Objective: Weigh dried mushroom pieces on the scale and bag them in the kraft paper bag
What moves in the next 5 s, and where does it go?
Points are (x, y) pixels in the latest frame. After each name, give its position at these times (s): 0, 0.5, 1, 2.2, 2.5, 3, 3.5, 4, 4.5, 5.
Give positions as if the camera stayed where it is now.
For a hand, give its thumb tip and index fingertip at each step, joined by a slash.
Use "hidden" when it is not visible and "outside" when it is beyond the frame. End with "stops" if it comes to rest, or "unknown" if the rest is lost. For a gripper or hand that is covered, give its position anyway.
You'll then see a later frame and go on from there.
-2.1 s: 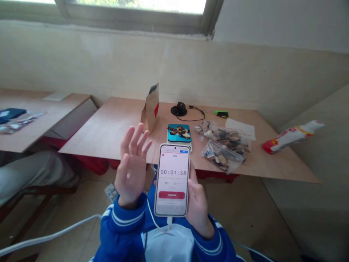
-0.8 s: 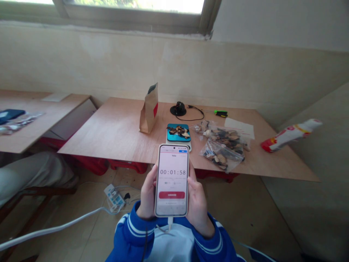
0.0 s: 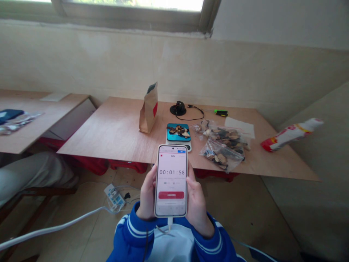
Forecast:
smartphone: (171, 181) (171, 181) (171, 181) (170, 180) (170, 180) (170, 180) (170, 180) (170, 180) (170, 180) (155, 167)
left hand: (158, 165)/(172, 160) (158, 165)/(172, 161) (158, 165)/(170, 160) (158, 164)/(171, 160) (158, 164)/(171, 162) (158, 164)/(172, 162) (158, 164)/(173, 161) (158, 164)/(172, 160) (159, 164)/(173, 161) (150, 156)/(160, 155)
right hand: (188, 175)/(182, 156) (187, 174)/(182, 156) (187, 174)/(182, 155) (187, 173)/(181, 155) (186, 173)/(181, 155) (186, 173)/(180, 156) (186, 173)/(180, 156) (185, 172)/(179, 156) (183, 172)/(179, 155) (169, 156)/(162, 153)

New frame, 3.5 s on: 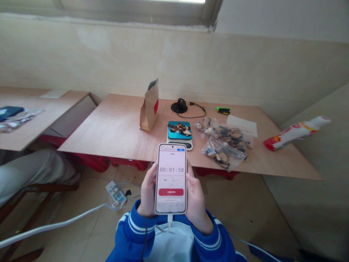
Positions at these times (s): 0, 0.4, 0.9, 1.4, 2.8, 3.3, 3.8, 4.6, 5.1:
smartphone: (171, 179) (171, 178) (171, 178) (157, 165) (114, 143) (110, 140) stops
kraft paper bag with red label: (150, 106) (150, 106) (150, 106) (150, 106) (150, 106) (150, 106) (150, 106) (160, 114) (159, 116)
handful of dried mushroom pieces: (180, 129) (180, 129) (180, 129) (180, 129) (175, 124) (185, 113) (189, 113) (176, 79) (160, 83)
left hand: (159, 162)/(174, 160) (159, 162)/(174, 158) (160, 162)/(174, 159) (151, 154)/(161, 153) (97, 128)/(108, 131) (97, 107)/(105, 107) (149, 91)/(148, 77) (153, 113)/(159, 106) (150, 114)/(156, 111)
right hand: (187, 172)/(181, 154) (187, 171)/(181, 154) (185, 171)/(180, 154) (170, 154)/(163, 151) (176, 125)/(176, 128) (187, 109)/(184, 114) (191, 104)/(191, 109) (175, 68)/(176, 72) (156, 73)/(162, 88)

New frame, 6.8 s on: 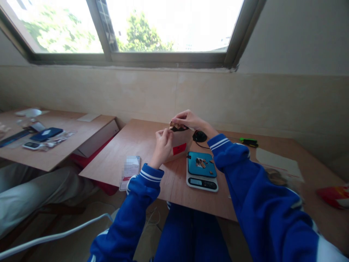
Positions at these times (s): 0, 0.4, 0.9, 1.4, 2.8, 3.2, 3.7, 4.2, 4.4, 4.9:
kraft paper bag with red label: (178, 143) (178, 143) (178, 143) (177, 143) (180, 142) (183, 142) (184, 141) (188, 137) stops
left hand: (171, 134)/(174, 134) (170, 134)/(173, 134) (171, 136)/(173, 136) (171, 136)/(174, 136) (165, 143)/(166, 139) (173, 148)/(174, 148) (164, 144)/(167, 142) (189, 121)/(192, 121) (190, 124)/(193, 122) (182, 129)/(188, 129)
right hand: (172, 120)/(172, 125) (173, 127)/(173, 129) (178, 131)/(177, 130) (174, 108)/(173, 122) (195, 168)/(194, 155) (194, 162)/(190, 157) (198, 157)/(196, 157) (206, 118)/(202, 119) (196, 121)/(193, 122) (210, 152)/(208, 144)

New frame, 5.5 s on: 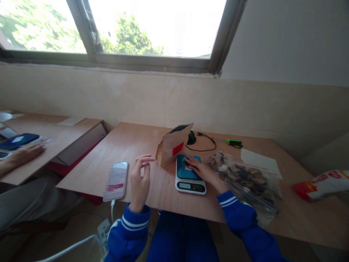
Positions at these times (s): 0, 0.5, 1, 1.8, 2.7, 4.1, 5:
left hand: (148, 164)/(154, 161) (156, 180)/(163, 180) (157, 178)/(164, 178) (157, 155)/(161, 152) (152, 165)/(156, 161) (151, 184)/(156, 182) (149, 185)/(153, 182)
right hand: (190, 167)/(184, 159) (189, 165)/(186, 165) (189, 161)/(189, 161) (177, 129)/(177, 127) (197, 171)/(195, 166) (193, 154)/(190, 155) (183, 127)/(179, 128)

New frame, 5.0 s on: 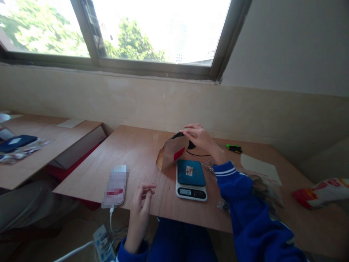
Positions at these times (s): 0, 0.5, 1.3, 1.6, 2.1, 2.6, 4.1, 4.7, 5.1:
kraft paper bag with red label: (173, 151) (176, 148) (151, 142) stops
left hand: (150, 191)/(153, 188) (172, 152)/(162, 140) (145, 143)/(139, 137) (145, 158)/(139, 150) (143, 172)/(140, 165) (139, 175)/(137, 169) (136, 180)/(135, 176) (136, 178)/(136, 174) (154, 135)/(152, 123)
right hand: (185, 133)/(180, 133) (199, 141)/(193, 136) (196, 172)/(193, 164) (193, 176)/(192, 168) (187, 174)/(185, 172) (189, 170)/(188, 173) (183, 178)/(178, 175) (196, 168)/(192, 169) (195, 141)/(194, 140)

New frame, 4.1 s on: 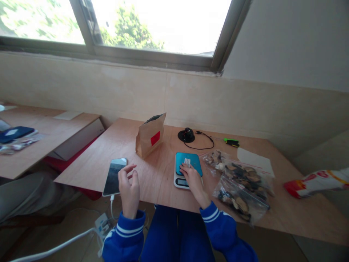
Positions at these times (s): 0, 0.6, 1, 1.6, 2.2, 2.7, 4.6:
kraft paper bag with red label: (151, 135) (151, 135) (151, 135) (156, 138) (153, 141) (155, 140) (160, 139)
left hand: (135, 171)/(134, 167) (136, 169)/(136, 165) (153, 127)/(151, 115) (152, 138)/(157, 131) (138, 141)/(136, 132) (127, 172)/(108, 172) (110, 168)/(109, 168)
right hand: (181, 169)/(176, 167) (193, 161)/(190, 161) (193, 134)/(193, 133) (157, 126)/(156, 125) (158, 128)/(157, 131) (160, 125)/(159, 127) (196, 168)/(194, 161)

